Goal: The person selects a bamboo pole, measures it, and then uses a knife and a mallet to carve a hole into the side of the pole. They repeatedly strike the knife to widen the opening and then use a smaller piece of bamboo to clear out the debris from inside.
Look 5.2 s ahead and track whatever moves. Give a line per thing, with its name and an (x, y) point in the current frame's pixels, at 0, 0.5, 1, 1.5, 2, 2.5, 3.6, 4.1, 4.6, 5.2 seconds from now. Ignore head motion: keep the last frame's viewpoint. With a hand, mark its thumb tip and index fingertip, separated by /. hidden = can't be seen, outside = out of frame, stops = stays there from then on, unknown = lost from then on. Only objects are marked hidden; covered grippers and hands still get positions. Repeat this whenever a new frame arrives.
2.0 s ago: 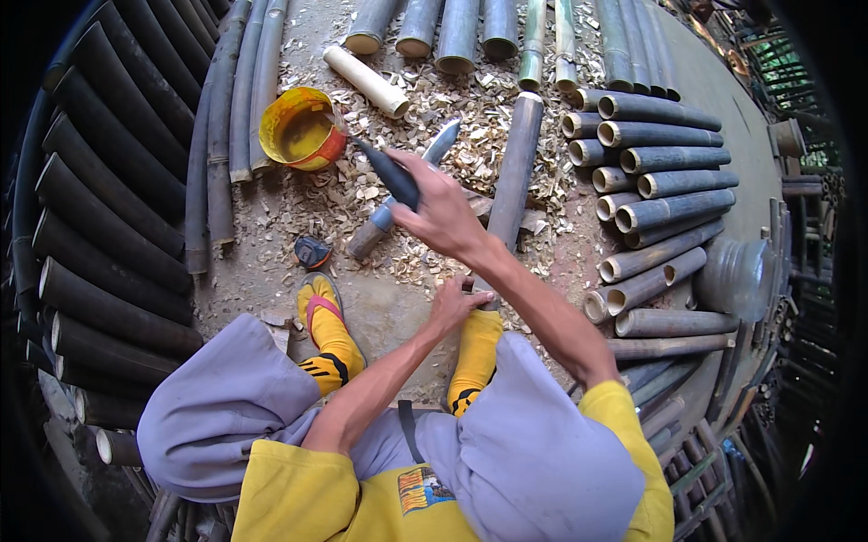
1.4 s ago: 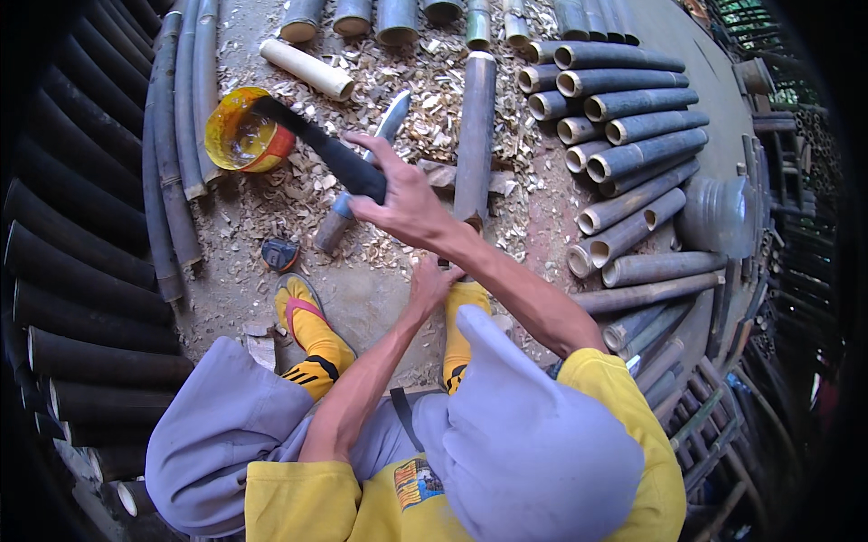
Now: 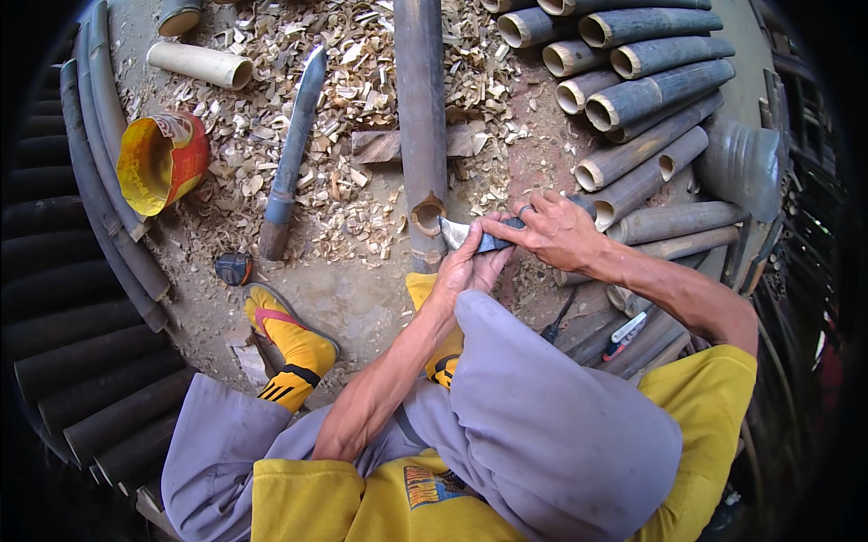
curved knife with dark wrapped handle: (499, 234) (470, 273) (480, 235) (487, 222) (457, 270) (489, 155) (333, 243) (333, 237) (337, 238) (403, 322)
left hand: (473, 220)/(497, 213) (457, 246)/(468, 257) (471, 211)/(491, 218) (469, 205)/(495, 197) (456, 242)/(465, 261) (427, 200)/(461, 185) (316, 254)/(318, 234) (305, 230)/(309, 216) (302, 236)/(308, 222) (419, 329)/(405, 314)
right hand: (525, 235)/(483, 221) (484, 297)/(461, 256) (500, 247)/(478, 216) (497, 212)/(484, 206) (456, 286)/(457, 252) (463, 198)/(461, 190) (363, 260)/(347, 230) (352, 254)/(342, 215) (356, 255)/(341, 224) (409, 302)/(418, 302)

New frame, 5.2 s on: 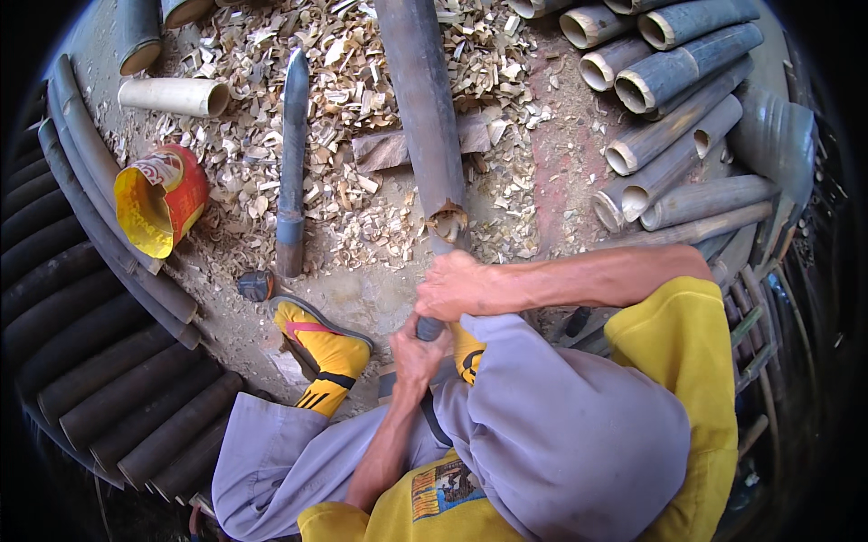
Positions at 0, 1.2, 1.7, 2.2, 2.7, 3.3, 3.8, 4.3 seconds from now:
curved knife with dark wrapped handle: (430, 324) (348, 245) (387, 311) (432, 328) (352, 272) (365, 282) (519, 255) (526, 233)
left hand: (447, 329)/(432, 313) (320, 256)/(323, 235) (385, 328)/(376, 304) (446, 335)/(429, 318) (343, 288)/(334, 271) (364, 316)/(350, 314) (499, 269)/(519, 238) (503, 220)/(523, 216)
right hand: (434, 305)/(443, 304) (381, 241)/(361, 223) (418, 291)/(392, 281) (445, 304)/(441, 303) (385, 261)/(364, 250) (415, 291)/(385, 253) (546, 273)/(518, 237) (569, 224)/(512, 216)

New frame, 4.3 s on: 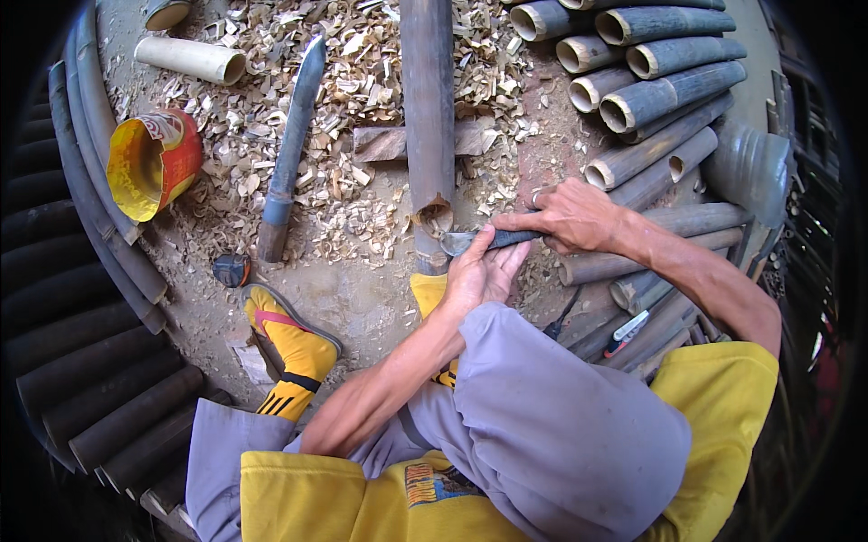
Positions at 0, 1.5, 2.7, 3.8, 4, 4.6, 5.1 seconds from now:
curved knife with dark wrapped handle: (507, 237) (496, 208) (491, 153) (333, 207) (346, 297) (352, 304) (406, 275)
left hand: (487, 222)/(505, 222) (470, 197)/(489, 194) (440, 199)/(465, 183) (308, 213)/(313, 198) (357, 314)/(346, 293) (360, 322)/(350, 303) (433, 306)/(411, 289)
right hand: (549, 231)/(496, 219) (520, 200)/(507, 187) (478, 188)/(481, 181) (355, 234)/(348, 201) (380, 283)/(364, 272) (378, 289)/(365, 279) (458, 293)/(456, 246)

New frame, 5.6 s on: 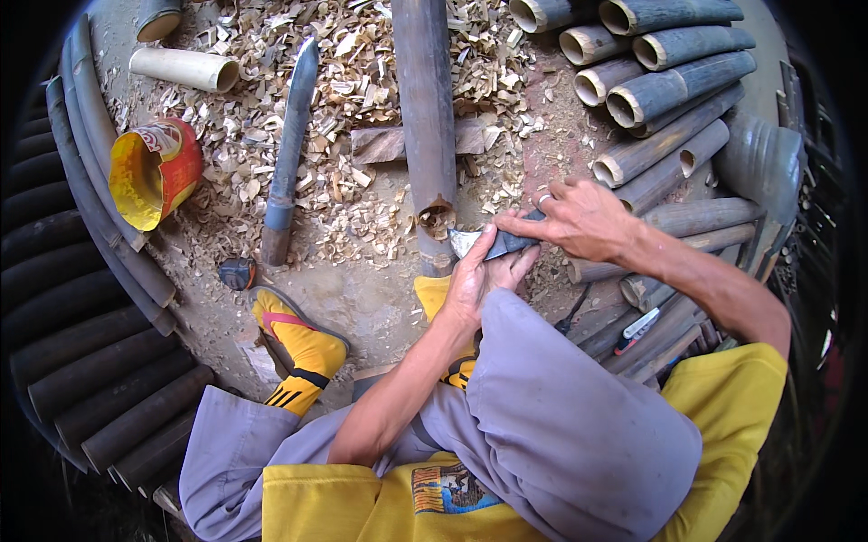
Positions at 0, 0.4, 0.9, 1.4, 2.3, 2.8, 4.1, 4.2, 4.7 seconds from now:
curved knife with dark wrapped handle: (510, 238) (503, 250) (456, 289) (501, 239) (499, 237) (467, 220) (345, 283) (338, 257) (361, 269)
left hand: (488, 224)/(512, 213) (488, 242)/(504, 243) (449, 250)/(458, 269) (486, 219)/(493, 221) (462, 214)/(485, 210) (471, 273)/(452, 242) (350, 287)/(345, 270) (327, 256)/(328, 239) (354, 276)/(346, 256)
right hand: (544, 232)/(497, 220) (541, 269)/(491, 235) (460, 315)/(454, 260) (507, 243)/(489, 208) (506, 233)/(497, 210) (492, 254)/(510, 193) (377, 273)/(346, 259) (371, 254)/(341, 232) (434, 259)/(451, 199)

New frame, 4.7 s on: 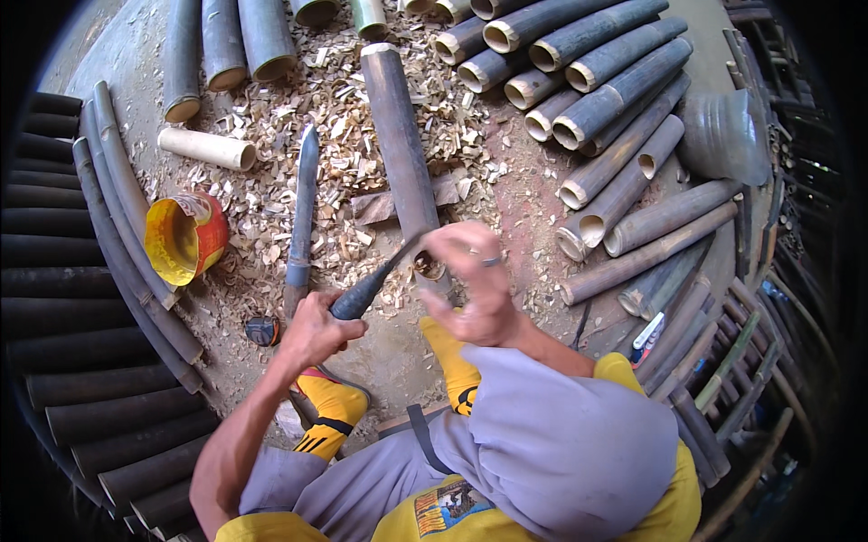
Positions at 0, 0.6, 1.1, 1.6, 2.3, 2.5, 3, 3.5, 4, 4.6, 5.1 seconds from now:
curved knife with dark wrapped handle: (364, 290) (523, 220) (517, 249) (562, 411) (562, 411) (562, 411) (562, 411) (562, 411) (540, 241) (539, 318) (509, 323)
short pale bamboo tube: (206, 148) (199, 153) (260, 161) (389, 290) (447, 247) (445, 273) (445, 287) (446, 301) (441, 300) (281, 249) (228, 261)
left hand: (363, 317)/(355, 304) (238, 155)/(223, 177) (295, 219)/(305, 178) (331, 269)/(319, 216) (455, 299)/(451, 244) (461, 309)/(450, 253) (444, 300)/(430, 266) (373, 302)/(374, 244) (480, 318)/(480, 326) (325, 274)/(305, 259) (432, 298)/(426, 286)
right hand: (424, 287)/(427, 233) (517, 243)/(531, 233) (520, 278)/(520, 259) (456, 332)/(472, 284) (431, 274)/(435, 243) (460, 263)/(461, 231) (364, 301)/(376, 256) (518, 239)/(525, 213) (511, 256)/(535, 221) (507, 287)/(514, 263) (496, 312)/(499, 274)

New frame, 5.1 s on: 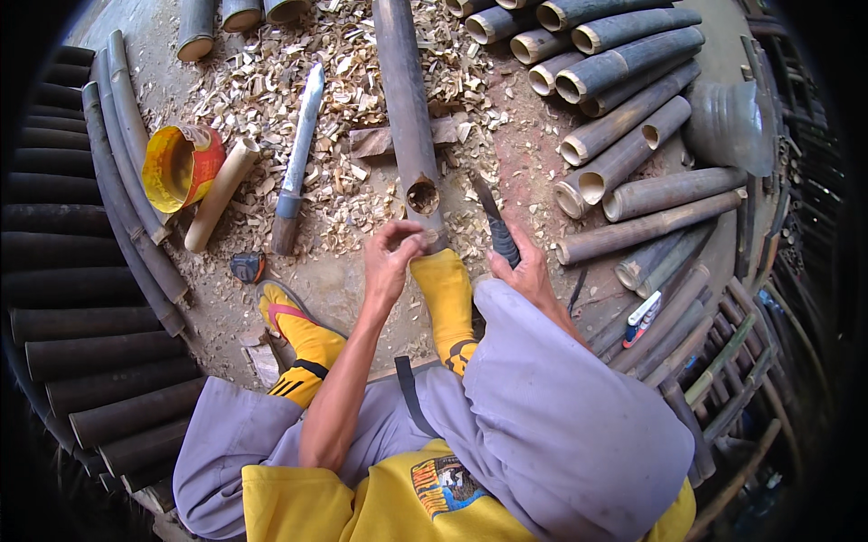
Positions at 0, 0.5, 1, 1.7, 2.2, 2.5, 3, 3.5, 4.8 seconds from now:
curved knife with dark wrapped handle: (500, 233) (473, 193) (464, 222) (444, 227) (382, 101) (451, 208) (356, 257) (390, 290) (346, 226)
left hand: (423, 235)/(419, 227) (467, 205)/(490, 205) (457, 228)/(477, 241) (463, 211)/(474, 226) (416, 171)/(447, 157) (488, 255)/(489, 235) (353, 289)/(341, 260) (404, 315)/(382, 290) (353, 272)/(340, 263)
right hand: (489, 255)/(495, 216) (518, 235)/(474, 204) (491, 272)/(462, 229) (483, 253)/(474, 218) (450, 153)/(451, 148) (495, 237)/(497, 230) (381, 271)/(354, 243) (411, 279)/(392, 280) (390, 242)/(397, 172)

